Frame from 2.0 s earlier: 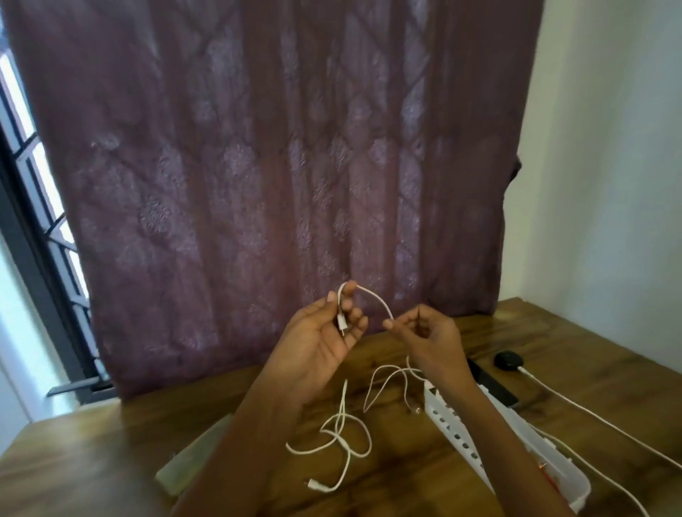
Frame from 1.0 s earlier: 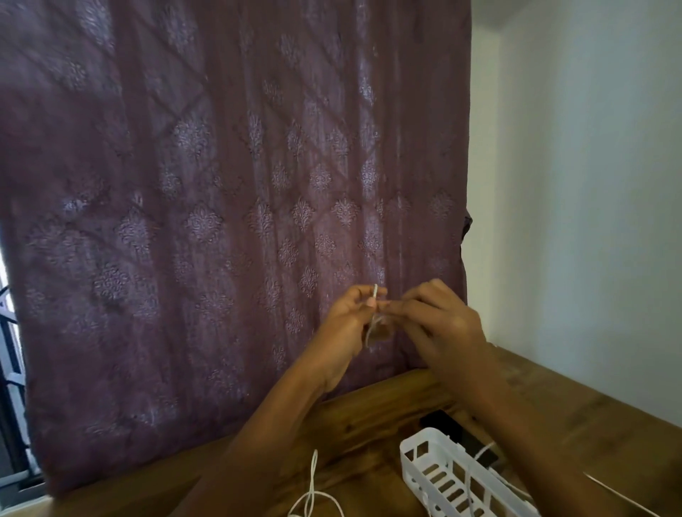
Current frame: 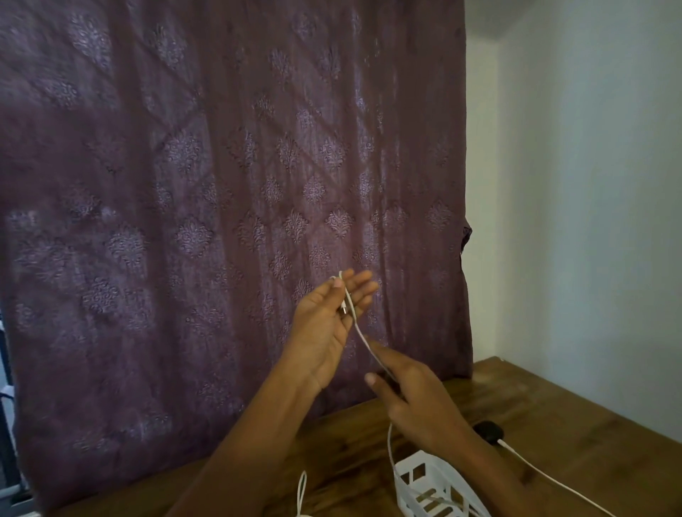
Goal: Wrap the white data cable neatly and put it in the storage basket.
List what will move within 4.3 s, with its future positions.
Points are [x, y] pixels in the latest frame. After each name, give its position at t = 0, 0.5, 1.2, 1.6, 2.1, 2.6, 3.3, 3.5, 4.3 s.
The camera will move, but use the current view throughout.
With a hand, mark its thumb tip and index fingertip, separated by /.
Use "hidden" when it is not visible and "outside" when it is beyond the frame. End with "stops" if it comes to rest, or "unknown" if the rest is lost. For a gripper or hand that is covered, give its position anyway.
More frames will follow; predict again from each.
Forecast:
white data cable: [359, 333] [376, 339] [409, 328] [363, 320] [387, 349] [396, 329] [370, 343] [397, 368] [401, 375]
left hand: [344, 278]/[361, 269] [378, 318]/[396, 313] [387, 302]/[409, 306] [364, 286]/[380, 278] [385, 333]/[410, 349] [377, 301]/[406, 305] [377, 346]/[394, 347] [386, 364]/[415, 373] [375, 338]/[392, 358]
right hand: [363, 371]/[358, 331] [390, 349]/[387, 345] [422, 319]/[402, 306] [394, 376]/[380, 373] [405, 325]/[390, 321] [409, 331]/[390, 315] [394, 370]/[384, 370] [419, 337]/[400, 341] [396, 362]/[385, 365]

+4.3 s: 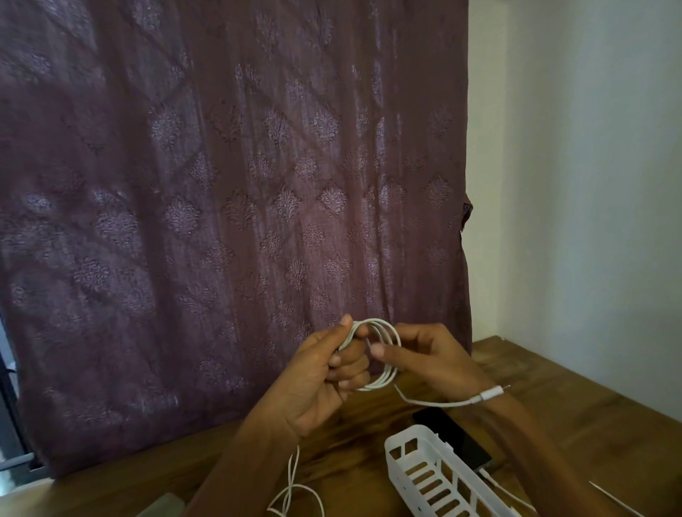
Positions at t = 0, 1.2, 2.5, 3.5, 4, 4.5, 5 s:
white data cable: [378, 354] [366, 342] [384, 376] [373, 368] [370, 366] [365, 353] [364, 359]
left hand: [352, 317]/[368, 337] [350, 313]/[366, 339] [364, 338]/[389, 347] [367, 345]/[370, 331] [356, 336]/[373, 329] [347, 334]/[360, 328] [350, 340]/[367, 328]
right hand: [374, 341]/[364, 344] [370, 352]/[365, 345] [395, 333]/[377, 356] [387, 367]/[388, 346] [384, 358]/[387, 346] [371, 357]/[374, 345] [369, 348]/[368, 365]

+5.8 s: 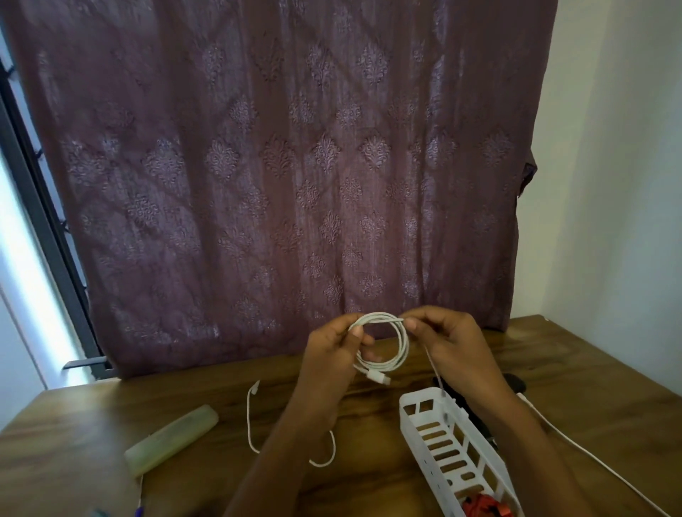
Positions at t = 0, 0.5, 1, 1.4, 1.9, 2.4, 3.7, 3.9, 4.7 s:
white data cable: [380, 342] [407, 381] [408, 377] [395, 372] [387, 370] [398, 376] [388, 378] stops
left hand: [361, 330]/[380, 325] [387, 349]/[400, 337] [381, 361]/[390, 348] [367, 359]/[372, 347] [365, 362]/[363, 349] [366, 369]/[373, 357] [360, 372]/[379, 358] [358, 374]/[371, 362] [361, 371]/[377, 365]
right hand: [404, 322]/[391, 325] [418, 341]/[414, 340] [422, 381]/[414, 364] [413, 388]/[396, 371] [416, 362]/[396, 370] [405, 370]/[392, 368] [413, 369]/[414, 389] [416, 373]/[414, 374] [397, 373]/[413, 360]

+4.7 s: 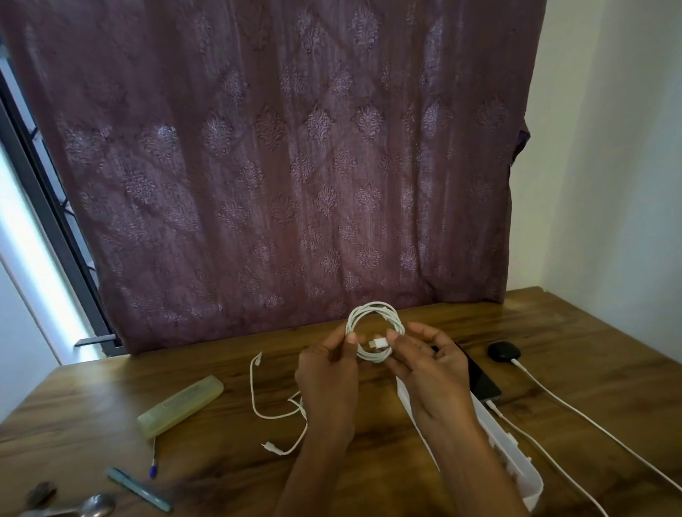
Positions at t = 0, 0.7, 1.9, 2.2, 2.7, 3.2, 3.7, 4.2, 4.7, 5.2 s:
white data cable: [375, 332] [412, 349] [446, 404] [442, 404] [442, 409] [422, 408] [400, 408] stops
white data cable: [293, 405] [293, 405] [293, 405] [293, 405] [293, 405] [293, 405] [293, 405] [276, 406] [287, 368] [306, 355]
left hand: [354, 331]/[368, 323] [394, 348]/[393, 349] [446, 432]/[431, 399] [447, 433]/[433, 398] [447, 433]/[433, 400] [405, 427]/[388, 393] [272, 462]/[268, 431] [248, 398]/[258, 404] [245, 315]/[262, 310] [265, 284]/[285, 275]
right hand: [388, 331]/[404, 320] [423, 362]/[425, 353] [454, 420]/[456, 406] [438, 427]/[425, 395] [445, 444]/[440, 427] [417, 396]/[416, 377] [299, 444]/[290, 429] [271, 376]/[267, 373] [289, 317]/[287, 316] [296, 298]/[285, 292]

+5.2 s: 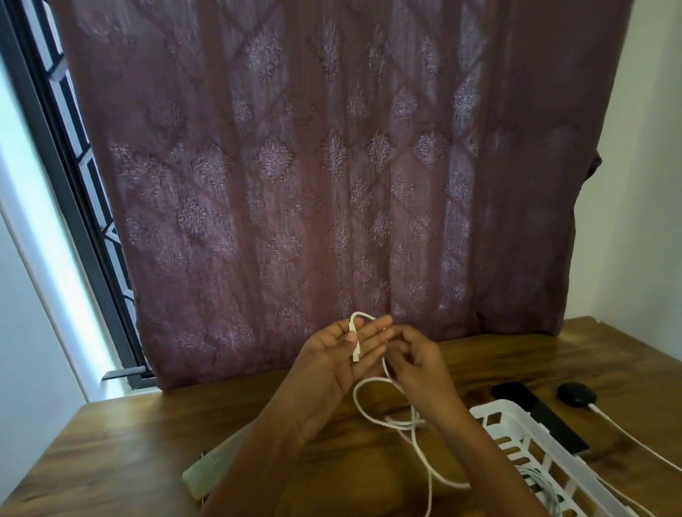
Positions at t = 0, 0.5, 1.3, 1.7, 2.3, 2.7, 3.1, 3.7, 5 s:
white data cable: [394, 410] [388, 404] [417, 379] [405, 376] [430, 383] [432, 355] [394, 370] [397, 410] [353, 368]
left hand: [358, 331]/[380, 320] [356, 321]/[364, 313] [400, 344]/[408, 331] [357, 327]/[377, 322] [324, 337]/[342, 325] [278, 345]/[292, 331] [274, 347]/[291, 345] [345, 336]/[372, 333] [339, 333]/[359, 326]
right hand: [383, 343]/[373, 337] [375, 387]/[357, 376] [412, 334]/[413, 334] [433, 347]/[416, 343] [447, 350]/[454, 355] [473, 345]/[475, 350] [466, 356]/[452, 348] [389, 341]/[378, 340] [383, 366]/[360, 356]

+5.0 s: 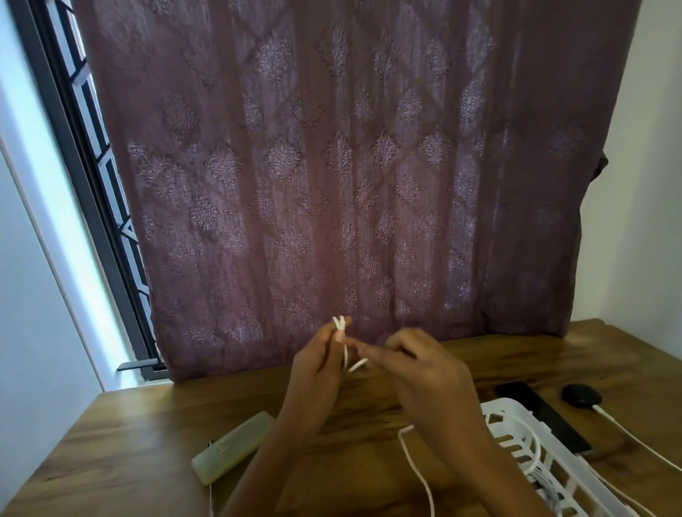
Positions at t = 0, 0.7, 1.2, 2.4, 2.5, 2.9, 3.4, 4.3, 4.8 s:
white data cable: [354, 362] [380, 320] [340, 351] [392, 407] [387, 402] [357, 398] [348, 377] [386, 393] [411, 414]
left hand: [341, 328]/[360, 322] [355, 294]/[393, 301] [312, 323]/[341, 314] [367, 389]/[393, 410] [357, 380]/[383, 393] [334, 371]/[358, 367] [328, 358]/[349, 347] [382, 372]/[396, 390] [388, 384]/[409, 397]
right hand: [382, 360]/[360, 350] [398, 318]/[385, 298] [401, 401]/[365, 391] [434, 384]/[422, 381] [427, 417]/[409, 407] [378, 466]/[367, 444] [391, 432]/[384, 407] [384, 359]/[381, 357] [395, 369]/[393, 370]

